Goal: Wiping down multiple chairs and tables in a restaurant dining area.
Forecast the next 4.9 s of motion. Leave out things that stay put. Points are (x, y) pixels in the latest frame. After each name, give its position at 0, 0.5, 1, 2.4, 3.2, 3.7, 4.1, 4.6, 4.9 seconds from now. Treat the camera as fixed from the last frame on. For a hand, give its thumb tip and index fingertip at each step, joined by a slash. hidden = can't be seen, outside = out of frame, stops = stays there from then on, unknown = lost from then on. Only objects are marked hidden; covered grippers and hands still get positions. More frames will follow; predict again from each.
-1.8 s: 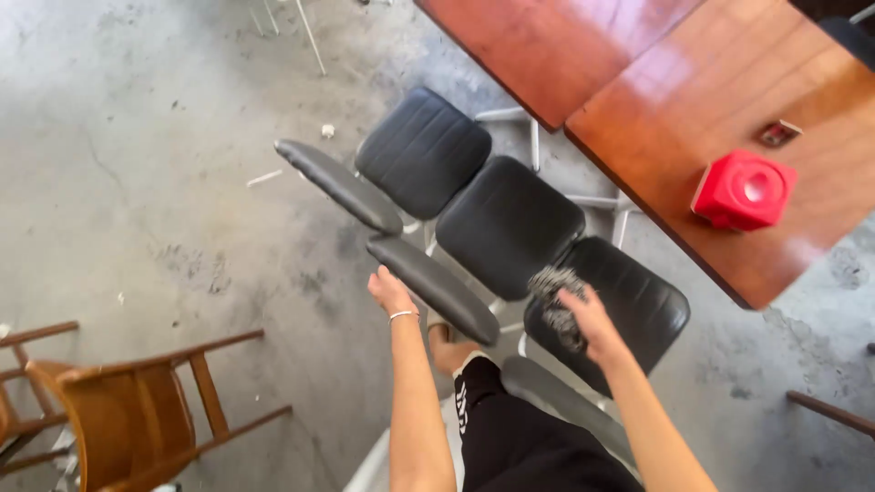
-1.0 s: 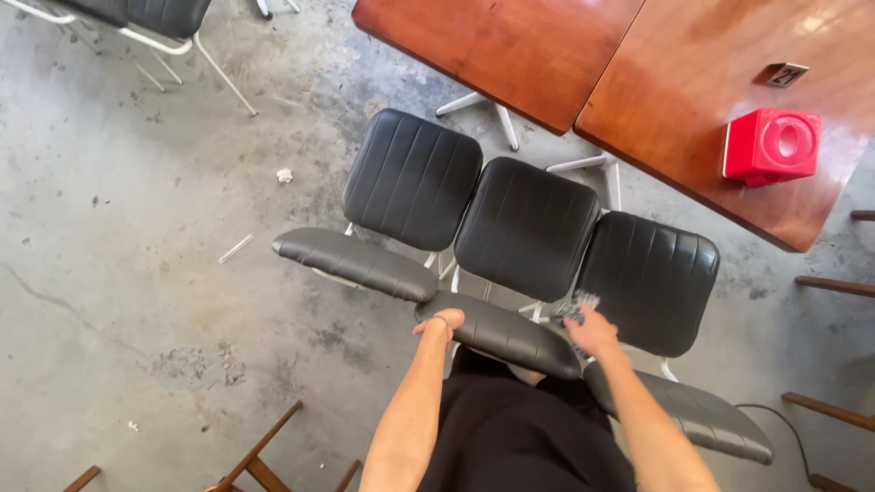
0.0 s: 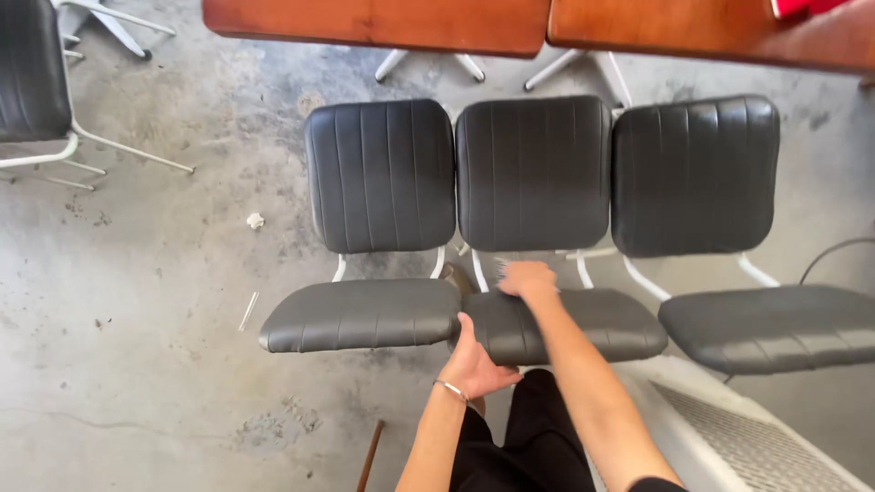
black-and-white checkered cloth: (509, 273) (615, 298) (489, 316) (566, 87) (590, 105) (577, 203) (511, 211) (429, 104) (306, 165)
left hand: (459, 315)/(512, 336) (463, 308)/(514, 338) (472, 319)/(515, 340) (480, 183)/(468, 182) (507, 190)/(471, 178) (507, 191)/(471, 175) (502, 188)/(467, 175) (344, 199)/(325, 180) (347, 226)/(330, 199)
right hand: (508, 284)/(511, 278) (627, 311)/(623, 289) (494, 330)/(491, 314) (548, 100)/(547, 89) (586, 128)/(589, 109) (597, 219)/(576, 219) (494, 230)/(485, 229) (423, 130)/(421, 108) (303, 173)/(295, 172)

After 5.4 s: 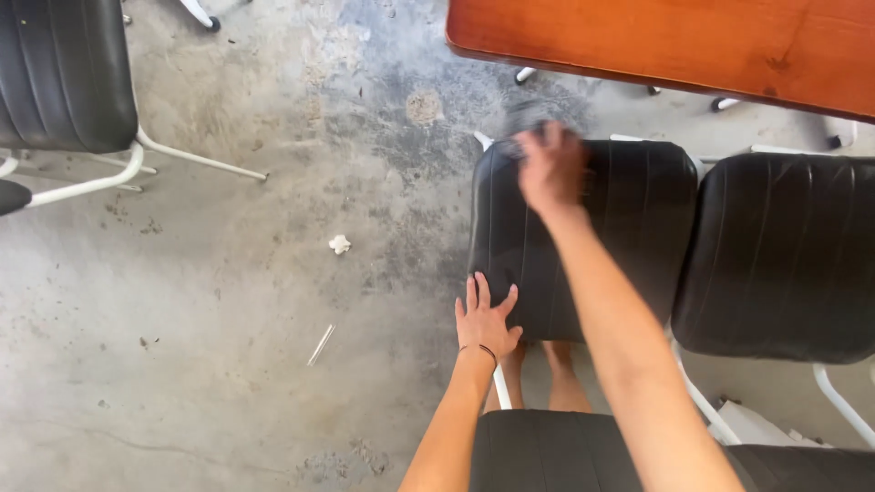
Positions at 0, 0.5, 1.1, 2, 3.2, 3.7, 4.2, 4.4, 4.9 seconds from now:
black-and-white checkered cloth: (536, 126) (514, 344) (596, 337) (655, 256) (688, 146) outside outside outside hidden
left hand: (519, 330)/(514, 284) (445, 325)/(443, 319) (520, 322)/(491, 283) (518, 328)/(495, 279) (280, 188)/(295, 161) outside outside outside outside
right hand: (534, 157)/(520, 140) (530, 364)/(519, 368) (607, 362)/(596, 365) (676, 272)/(670, 263) (650, 235)/(675, 143) outside outside unknown

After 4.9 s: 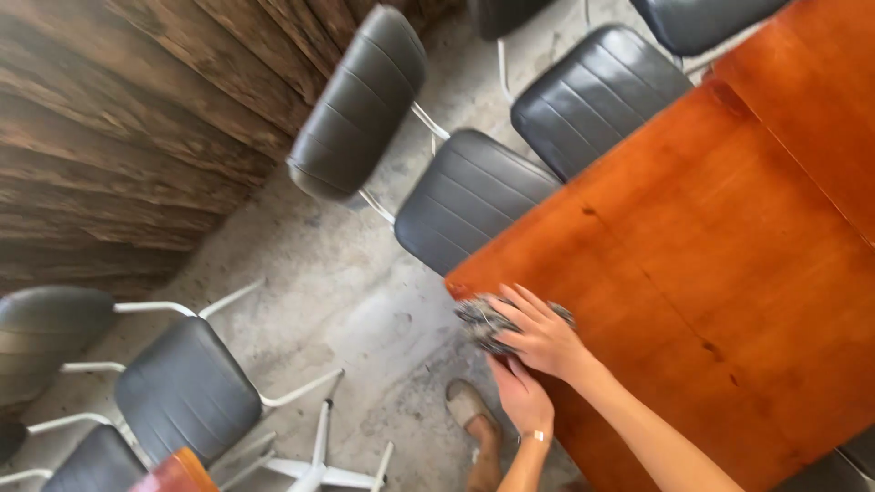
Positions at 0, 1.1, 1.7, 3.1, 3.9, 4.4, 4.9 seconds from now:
black-and-white checkered cloth: (495, 323) (424, 16) (413, 62) (387, 186) (548, 158) (538, 219) (512, 235)
left hand: (501, 358)/(477, 349) outside outside (429, 70)/(445, 65) (442, 141)/(454, 129) (433, 153)/(440, 144) (432, 161)/(440, 152)
right hand: (509, 340)/(507, 337) (416, 34)/(426, 11) (392, 84)/(402, 60) (368, 189)/(382, 178) (525, 152)/(526, 149) (531, 216)/(546, 216) (509, 233)/(521, 246)

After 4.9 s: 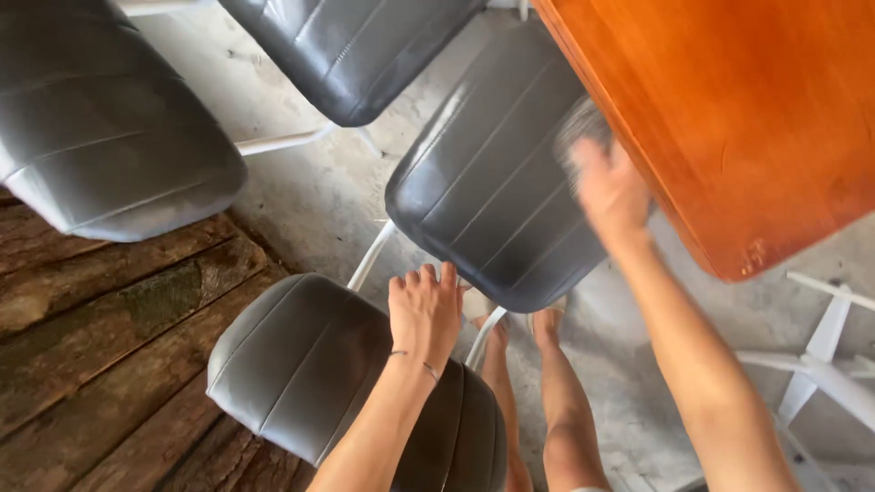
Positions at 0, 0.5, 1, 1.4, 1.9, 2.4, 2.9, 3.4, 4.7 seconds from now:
black-and-white checkered cloth: (584, 137) (535, 250) (555, 311) (636, 360) (795, 454) outside outside outside outside
left hand: (460, 289)/(443, 277) (469, 298)/(455, 267) (476, 293)/(458, 273) (487, 298)/(471, 276) (553, 355)/(554, 329) outside outside outside outside
right hand: (581, 145)/(608, 119) (563, 268)/(545, 243) (537, 334)/(540, 311) (620, 238)/(646, 222) (767, 468)/(801, 460) outside outside outside outside

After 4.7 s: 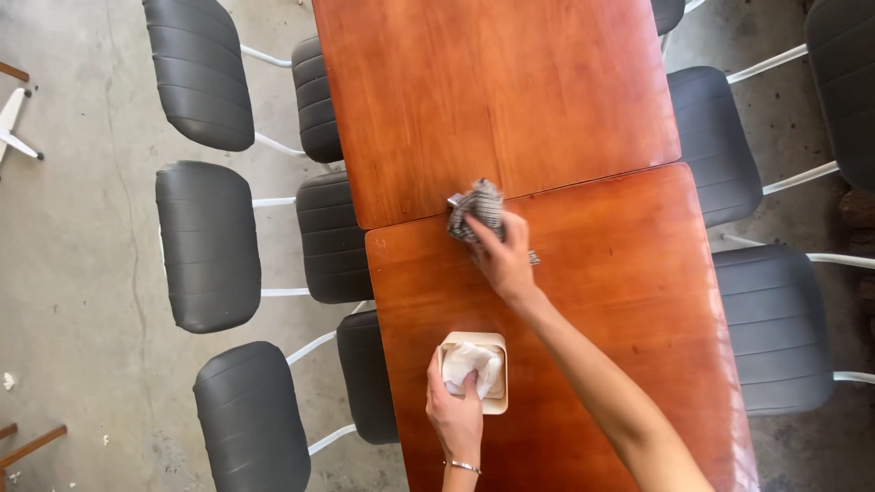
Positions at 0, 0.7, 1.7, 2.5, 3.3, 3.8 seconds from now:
black-and-white checkered cloth: (479, 216) (579, 194) (404, 331) (616, 227) (708, 293) (695, 483)
beige square tissue box: (473, 372) (469, 368) (408, 427) (456, 362) (497, 310) (505, 307)
small table number sign 16: (457, 204) (435, 120) (435, 120) (435, 120) (435, 120) hidden
left hand: (472, 372)/(437, 348) (468, 366)/(434, 345) (397, 435)/(370, 417) (443, 354)/(430, 337) (483, 305)/(465, 293) (463, 312)/(447, 292)
right hand: (478, 242)/(469, 219) (594, 225)/(583, 207) (433, 358)/(406, 349) (622, 251)/(608, 234) (704, 319)/(697, 296) (663, 487)/(681, 476)

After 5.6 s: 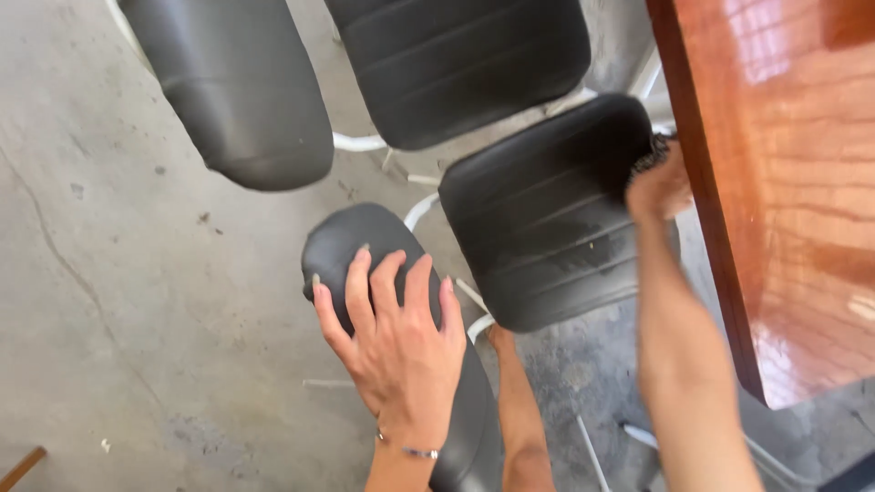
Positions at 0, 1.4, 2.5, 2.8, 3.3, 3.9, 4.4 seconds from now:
black-and-white checkered cloth: (652, 157) (449, 132) (636, 297) (497, 320) (588, 335) (373, 255) (476, 371)
left hand: (441, 285)/(420, 268) (444, 294)/(432, 280) (465, 310)/(462, 308) (465, 309)/(460, 309) (465, 302)/(461, 304) (329, 277)/(329, 226) (383, 305)/(399, 238)
right hand: (650, 157)/(657, 136) (456, 149)/(456, 153) (655, 281)/(653, 277) (506, 344)/(497, 330) (581, 331)/(608, 324) (370, 320)/(363, 263) (466, 355)/(468, 337)

